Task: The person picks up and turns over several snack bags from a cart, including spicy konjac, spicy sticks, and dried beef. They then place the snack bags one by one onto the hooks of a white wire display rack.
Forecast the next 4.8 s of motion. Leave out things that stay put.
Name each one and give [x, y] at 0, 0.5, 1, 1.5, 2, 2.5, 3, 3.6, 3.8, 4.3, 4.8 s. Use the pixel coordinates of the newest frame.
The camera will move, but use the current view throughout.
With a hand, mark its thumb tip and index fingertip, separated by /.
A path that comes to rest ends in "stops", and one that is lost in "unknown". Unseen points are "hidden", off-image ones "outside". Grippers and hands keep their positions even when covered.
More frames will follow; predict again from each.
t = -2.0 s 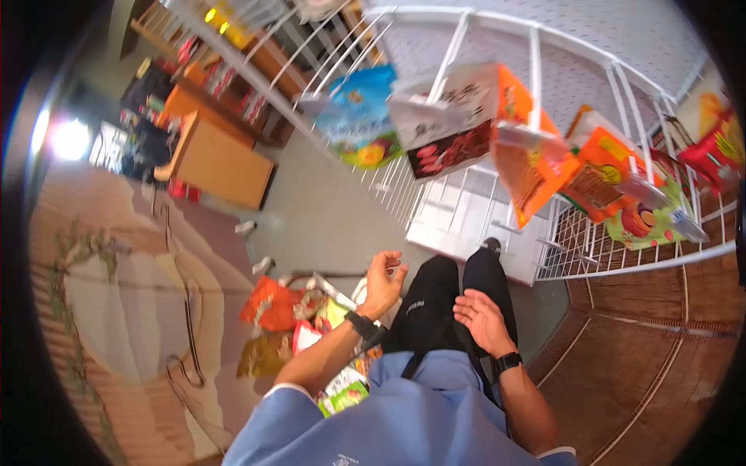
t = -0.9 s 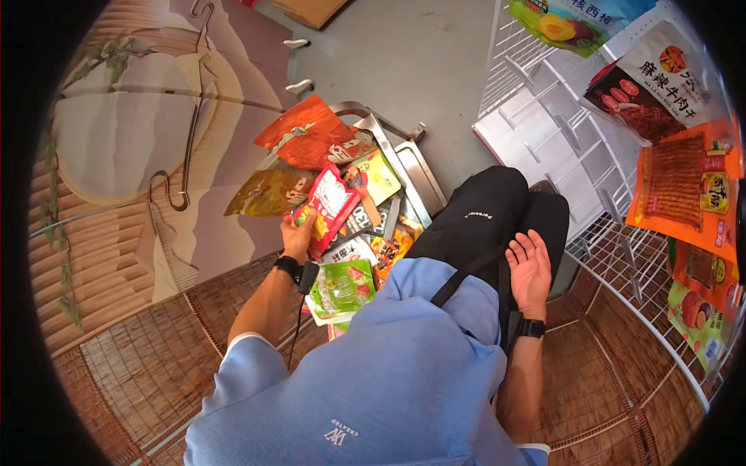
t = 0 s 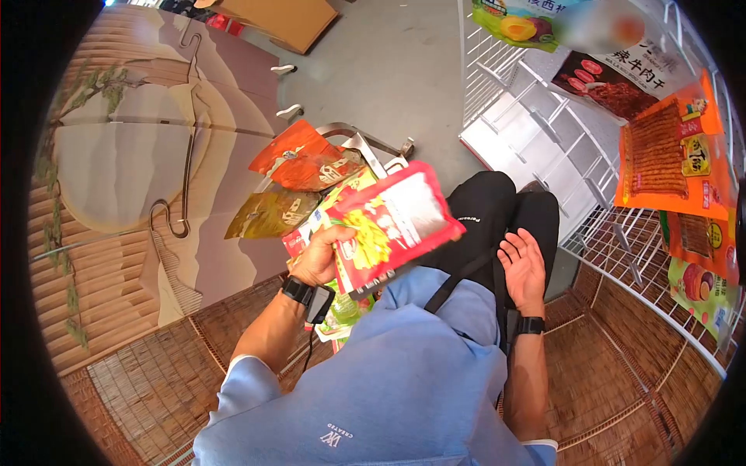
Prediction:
red snack bag with yellow sticks pictured: [388, 230] [484, 256] [491, 246] [495, 230] [504, 232] [512, 240] [514, 246] [514, 250] [513, 244] stops
left hand: [351, 231]/[369, 216] [458, 234]/[461, 225] [458, 232]/[453, 218] [467, 205]/[461, 195] [499, 197]/[491, 190] [505, 199]/[506, 194] [506, 207]/[503, 201] [516, 218]/[513, 201] [515, 210]/[511, 197] [507, 202]/[504, 191] [510, 204]/[507, 196]
right hand: [533, 245]/[521, 230] [562, 254]/[521, 233] [523, 252]/[522, 240] [523, 255]/[521, 237] [515, 258]/[512, 234] [517, 260]/[510, 237] [517, 264]/[510, 237] [521, 252]/[515, 236] [522, 254]/[515, 235] [509, 257]/[510, 232] [514, 252]/[510, 236]

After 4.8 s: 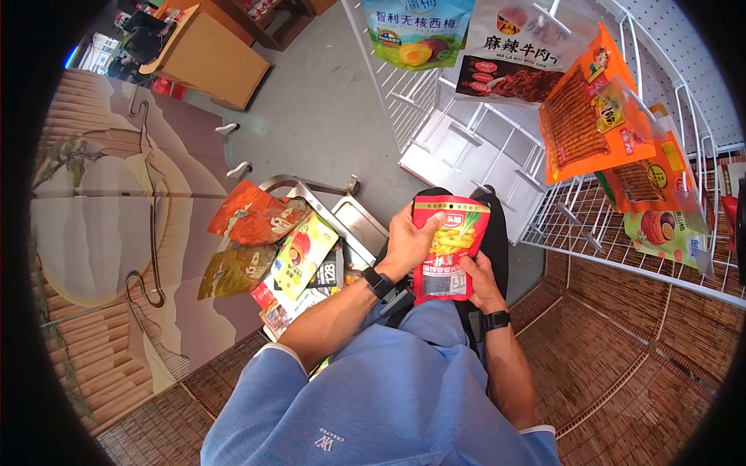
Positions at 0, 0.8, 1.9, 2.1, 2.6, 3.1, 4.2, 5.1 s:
red snack bag with yellow sticks pictured: [448, 248] [475, 210] [600, 146] [601, 145] [601, 145] [605, 143] [582, 110] [582, 110]
left hand: [442, 214]/[439, 208] [475, 176]/[468, 168] [612, 101]/[605, 89] [611, 101]/[603, 90] [610, 107]/[601, 92] [616, 102]/[601, 84] [461, 208]/[453, 180] [323, 297]/[289, 272]
right hand: [461, 257]/[455, 244] [504, 243]/[468, 232] [496, 246]/[470, 241] [496, 246]/[469, 242] [494, 247]/[469, 242] [492, 247]/[469, 242] [486, 247]/[468, 240] unknown

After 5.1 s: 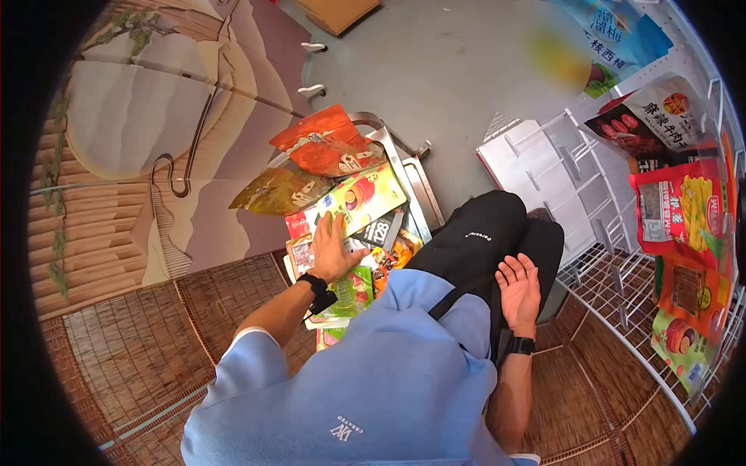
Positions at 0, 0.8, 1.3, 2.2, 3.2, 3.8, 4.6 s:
black and gray snack bag: [380, 228] [387, 205] [487, 289] [498, 261] [522, 249] [615, 257] [666, 300]
light green hawthorn snack bag: [358, 200] [395, 189] [527, 287] [513, 214] [491, 290] [506, 279] [511, 282]
left hand: [364, 253]/[339, 214] [358, 207]/[362, 199] [483, 272]/[508, 269] [470, 246]/[463, 204] [524, 258]/[522, 237] [632, 266]/[635, 249] [694, 319]/[699, 305]

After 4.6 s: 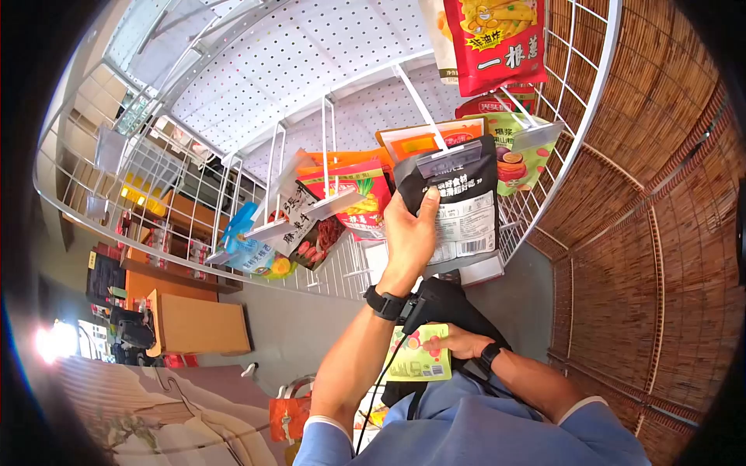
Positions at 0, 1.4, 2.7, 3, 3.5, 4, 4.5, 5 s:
black and gray snack bag: [455, 204] [445, 177] stops
light green hawthorn snack bag: [420, 353] [408, 334] [405, 321] [399, 319] [273, 289] [195, 182] [201, 169] [217, 150]
left hand: [435, 191]/[431, 179] [368, 343]/[355, 340] [403, 340]/[399, 330] [396, 338]/[393, 330] [261, 316]/[260, 298] [171, 224]/[178, 203] [172, 205]/[179, 189] [187, 187]/[199, 182]
right hand: [424, 345]/[416, 339] [429, 331]/[419, 325] [432, 327]/[422, 317] [429, 330]/[419, 324] [431, 326]/[418, 328] [432, 325]/[420, 326] unknown

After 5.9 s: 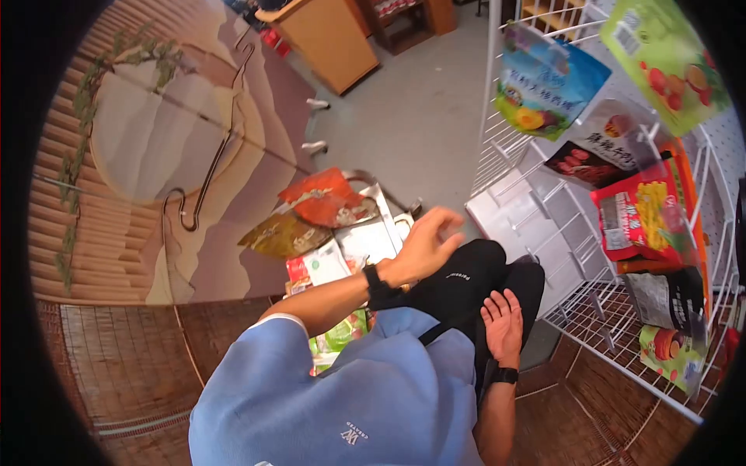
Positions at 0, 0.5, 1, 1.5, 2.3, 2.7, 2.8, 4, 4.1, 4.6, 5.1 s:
white spicy gluten stick bag: [328, 264] [328, 264] [336, 272] [339, 272] [325, 254] [330, 311] [325, 320] [323, 315] [325, 311] [339, 301] [347, 296]
bunch of green, pink and cream snack bags: [340, 332] [340, 332] [340, 332] [340, 332] [340, 332] [340, 332] [340, 332] [331, 284] [334, 281] [362, 279] [378, 271]
left hand: [458, 236]/[458, 222] [335, 287]/[316, 272] [322, 276]/[292, 273] [334, 258]/[306, 251] [329, 229]/[330, 224] [351, 321]/[355, 298] [349, 329]/[351, 305] [308, 289]/[304, 288] [312, 285]/[311, 283] [338, 275]/[315, 270] [352, 273]/[347, 274]

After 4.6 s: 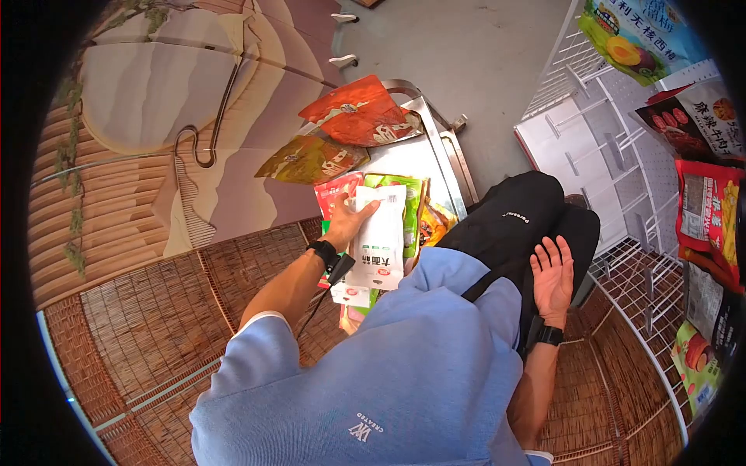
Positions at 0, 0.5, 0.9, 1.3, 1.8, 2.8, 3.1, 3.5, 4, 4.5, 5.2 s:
white spicy gluten stick bag: [377, 236] [386, 233] [400, 231] [467, 246] [531, 271] [650, 327] [649, 454] hidden hidden hidden hidden
bunch of green, pink and cream snack bags: [407, 216] [432, 212] [455, 210] [576, 287] [529, 224] hidden hidden hidden hidden hidden hidden
left hand: [375, 204]/[348, 196] [392, 202]/[385, 202] [411, 199]/[403, 184] [495, 239]/[501, 203] [548, 285]/[580, 256] [597, 373]/[635, 296] [574, 445]/[651, 356] outside/[671, 378] [707, 366]/[730, 293] [695, 344]/[718, 273] [690, 392]/[721, 332]
right hand: [572, 259]/[559, 237] [573, 259]/[560, 238] [574, 261]/[560, 238] [585, 273]/[562, 238] [546, 284]/[553, 259] [603, 381]/[648, 326] outside/[648, 460] [620, 453]/[653, 435] unknown

